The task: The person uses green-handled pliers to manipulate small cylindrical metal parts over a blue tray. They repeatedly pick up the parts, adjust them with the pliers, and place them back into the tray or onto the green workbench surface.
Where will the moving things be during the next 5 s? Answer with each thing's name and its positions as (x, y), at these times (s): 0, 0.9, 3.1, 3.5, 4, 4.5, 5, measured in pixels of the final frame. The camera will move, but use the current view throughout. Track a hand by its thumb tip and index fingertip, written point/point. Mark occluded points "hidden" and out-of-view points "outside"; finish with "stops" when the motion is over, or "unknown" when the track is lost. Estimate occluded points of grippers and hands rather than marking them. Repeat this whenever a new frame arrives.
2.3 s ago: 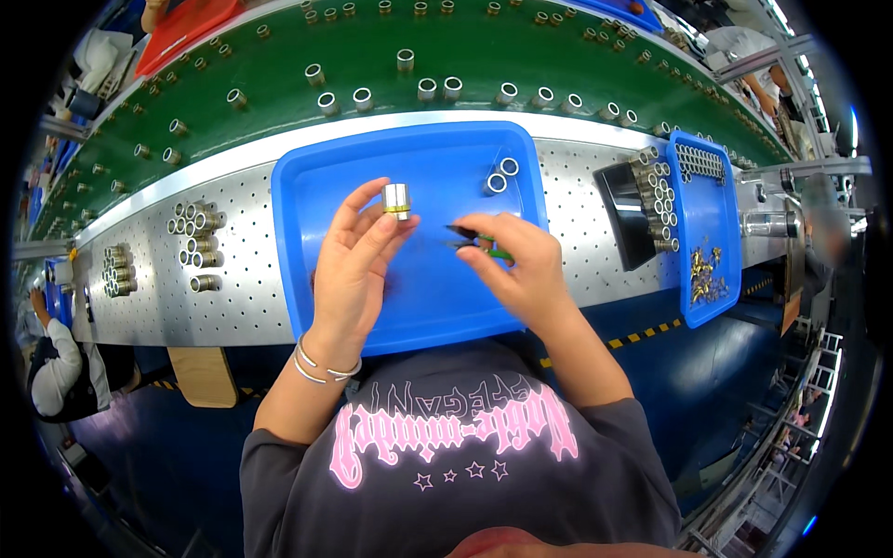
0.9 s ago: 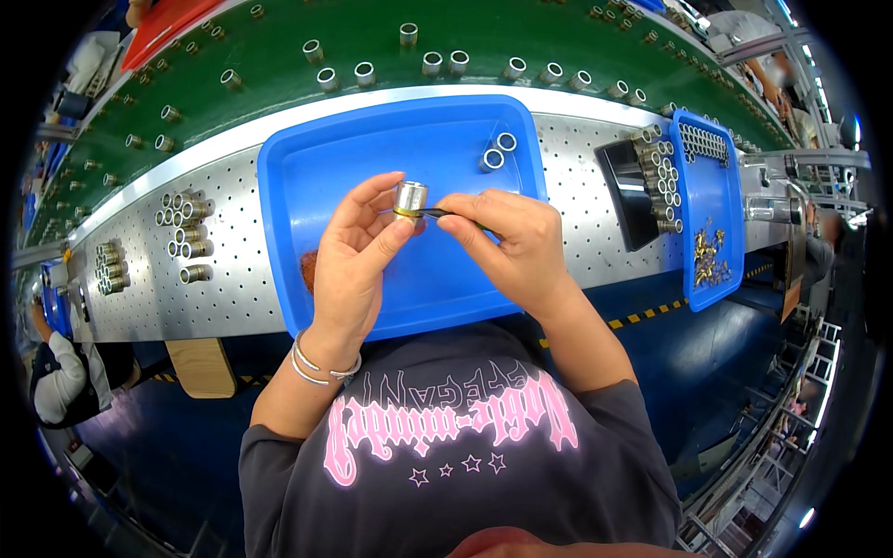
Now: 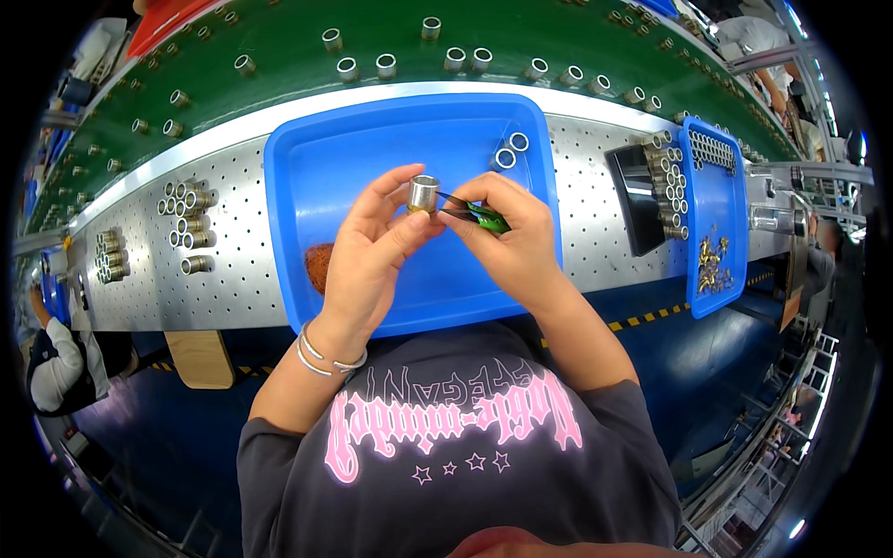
green-handled snip pliers: (476, 213) (507, 209) hidden (466, 222) (476, 201) (382, 82) (474, 28)
small metal cylinder: (423, 194) (414, 190) (413, 202) (413, 202) (433, 225) (355, 91) (361, 71)
small metal cylinder: (430, 28) (430, 28) (430, 28) (430, 28) (430, 28) (430, 28) (456, 30)
left hand: (422, 208)/(419, 166) (414, 210)/(411, 165) (424, 227)/(408, 173) (423, 227)/(408, 173) (436, 247)/(430, 198) (391, 242)/(390, 183) (340, 234)/(344, 220)
right hand: (457, 222)/(456, 203) (467, 208)/(482, 197) unknown

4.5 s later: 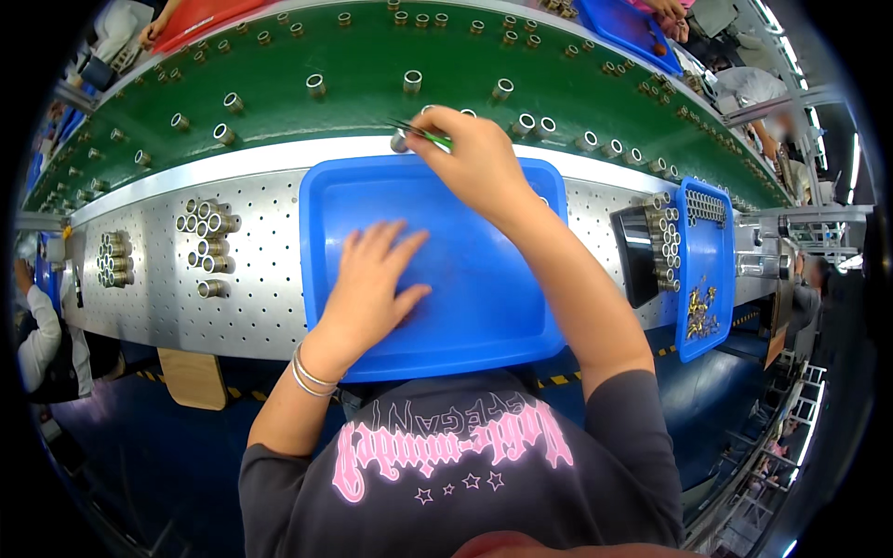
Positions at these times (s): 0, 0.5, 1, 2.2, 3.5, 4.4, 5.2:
green-handled snip pliers: (428, 137) (507, 87) (484, 148) (508, 293) (511, 260) (602, 237) (479, 281)
small metal cylinder: (400, 141) (407, 118) stops
small metal cylinder: (502, 89) (496, 91) (428, 159) (423, 266) (454, 285) (457, 278) (448, 275)
left hand: (420, 291)/(426, 235) (376, 280)/(380, 267) (381, 255)/(388, 226) (417, 274)/(414, 227) (444, 293)/(445, 246) (443, 287)/(444, 242) (437, 283)/(427, 235)
right hand: (414, 143)/(415, 138) (491, 93)/(494, 86) (458, 153)/(454, 151) (479, 304)/(476, 293) (476, 270)/(475, 273) (553, 243)/(537, 230) (468, 286)/(471, 271)

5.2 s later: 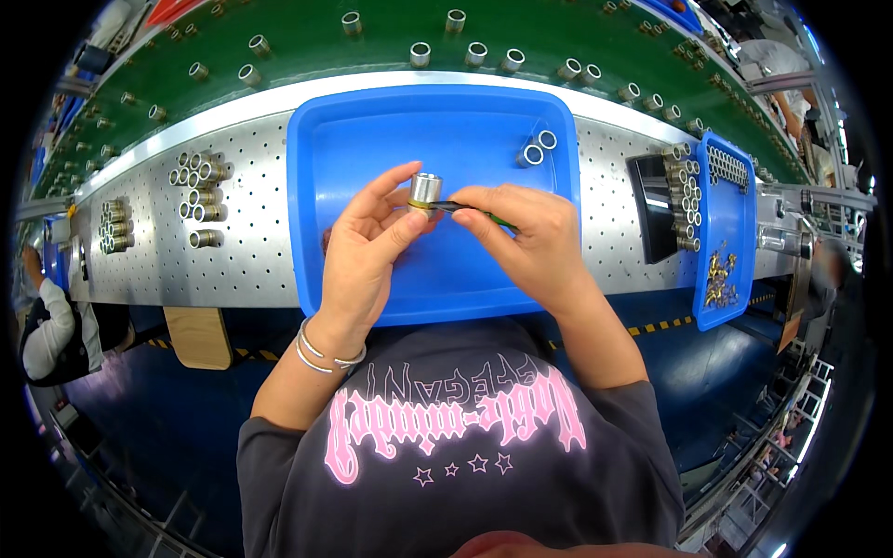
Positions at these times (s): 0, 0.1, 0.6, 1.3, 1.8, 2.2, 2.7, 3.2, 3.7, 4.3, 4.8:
green-handled snip pliers: (472, 212) (473, 214) (464, 214) (492, 191) (488, 214) (515, 207) (477, 214) (488, 214) (511, 30) (480, 92) (439, 201)
small metal cylinder: (424, 193) (425, 194) (415, 198) (416, 194) (422, 198) (429, 209) (417, 197) (425, 202) (381, 46) (394, 47) (394, 47)
small metal cylinder: (455, 21) (455, 21) (455, 21) (455, 21) (455, 21) (455, 21) (455, 21) (455, 21) (490, 20) (423, 87) (427, 175)
left hand: (424, 213)/(416, 165) (424, 216)/(417, 166) (418, 212)/(418, 173) (405, 199)/(416, 168) (429, 217)/(428, 169) (432, 225)/(437, 176) (428, 218)/(414, 165) (435, 223)/(420, 172) (381, 58)/(379, 50) (414, 123)/(419, 84) (425, 203)/(420, 132)
right hand: (459, 217)/(463, 202) (459, 217)/(462, 204) (444, 225)/(449, 206) (458, 198)/(463, 190) (467, 219)/(464, 195) (483, 209)/(487, 184) (458, 223)/(463, 203) (464, 217)/(470, 199) (498, 35)/(502, 28) (452, 93)/(447, 85) (442, 198)/(426, 181)

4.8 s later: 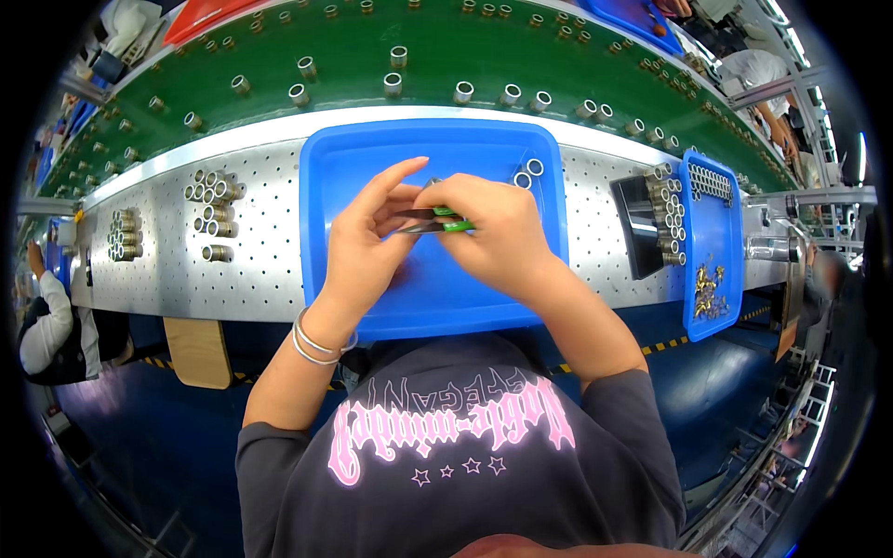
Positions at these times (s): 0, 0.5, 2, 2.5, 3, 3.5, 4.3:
green-handled snip pliers: (438, 220) (495, 236) (524, 164) (587, 167) (522, 167) (482, 225) (494, 224)
small metal cylinder: (430, 193) (427, 207) (458, 231) (441, 220) (427, 207) (433, 206) (443, 209)
left hand: (425, 224)/(421, 161) (420, 220)/(422, 179) (451, 248)/(450, 199) (439, 236)/(438, 193) (425, 223)/(423, 186) (429, 225)/(421, 184) (434, 228)/(430, 187)
right hand: (440, 218)/(427, 203) (464, 244)/(468, 239) (488, 172)/(484, 177) (549, 162)/(538, 164) (519, 177)/(504, 151) (466, 230)/(468, 215) (465, 235)/(473, 215)

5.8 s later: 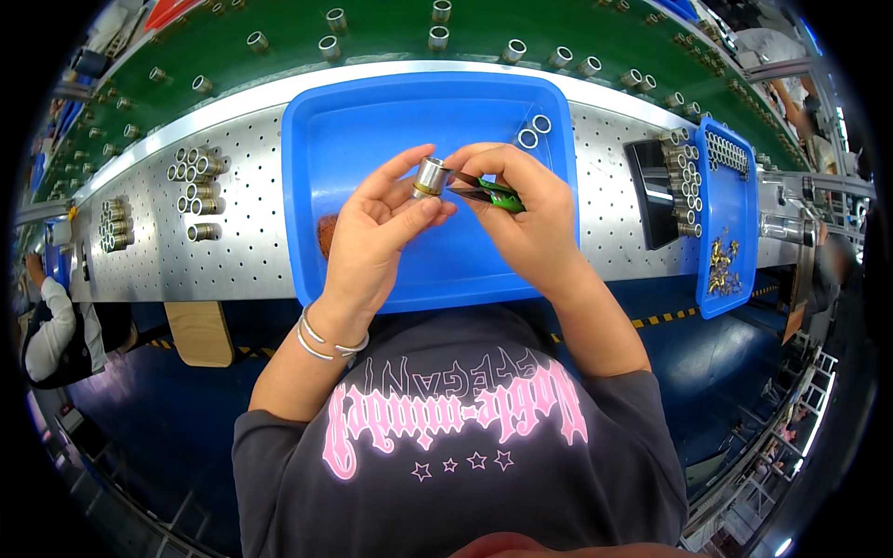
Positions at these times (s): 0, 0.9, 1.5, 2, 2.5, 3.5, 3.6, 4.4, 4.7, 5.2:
green-handled snip pliers: (488, 193) (492, 201) (480, 194) (493, 192) (498, 173) (536, 45) (535, 43) (486, 59) (474, 144) (478, 192)
small metal cylinder: (431, 177) (420, 169) (424, 172) (427, 174) (446, 191) (515, 44) (512, 43) (526, 43) stops
small metal cylinder: (441, 11) (441, 11) (441, 11) (441, 11) (441, 11) (441, 11) (441, 11) (415, 68) (396, 148) (399, 163)
right hand: (472, 198)/(468, 172) (466, 212)/(472, 183) (461, 198)/(464, 183) (467, 195)/(473, 177) (467, 191)/(457, 180) (521, 43)/(524, 40) (519, 40)/(521, 36) (458, 67)/(458, 67) (446, 161)/(438, 147) (439, 203)/(439, 195)

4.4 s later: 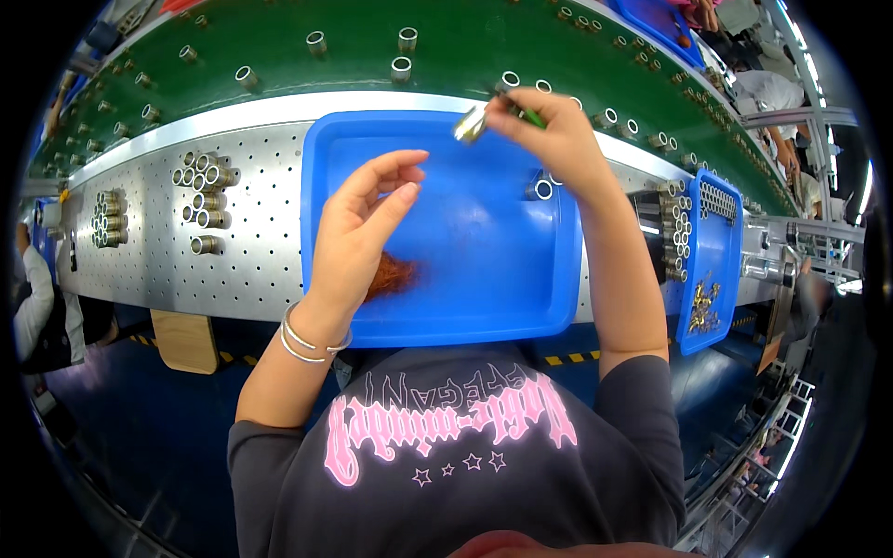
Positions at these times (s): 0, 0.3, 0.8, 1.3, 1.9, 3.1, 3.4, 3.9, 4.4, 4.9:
green-handled snip pliers: (520, 110) (504, 198) (506, 247) (529, 249) (526, 223) (634, 234) (627, 249) (534, 218) (498, 240) (509, 245)
small metal cylinder: (472, 126) (461, 218) (461, 231) (451, 223) (512, 267) (477, 241) (478, 246) (461, 226) (475, 232) (480, 238)
left hand: (417, 195)/(427, 162) (447, 234)/(448, 178) (438, 237)/(439, 185) (428, 222)/(428, 179) (468, 265)/(468, 192) (450, 242)/(450, 194) (453, 248)/(454, 198) (442, 231)/(438, 186) (449, 239)/(440, 188) (452, 243)/(445, 193)
right hand: (494, 116)/(490, 114) (476, 212)/(469, 196) (469, 254)/(468, 246) (492, 257)/(489, 252) (496, 241)/(487, 220) (580, 233)/(574, 235) (560, 255)/(558, 250) (518, 219)/(514, 198) (484, 244)/(487, 227) (488, 246)/(491, 230)

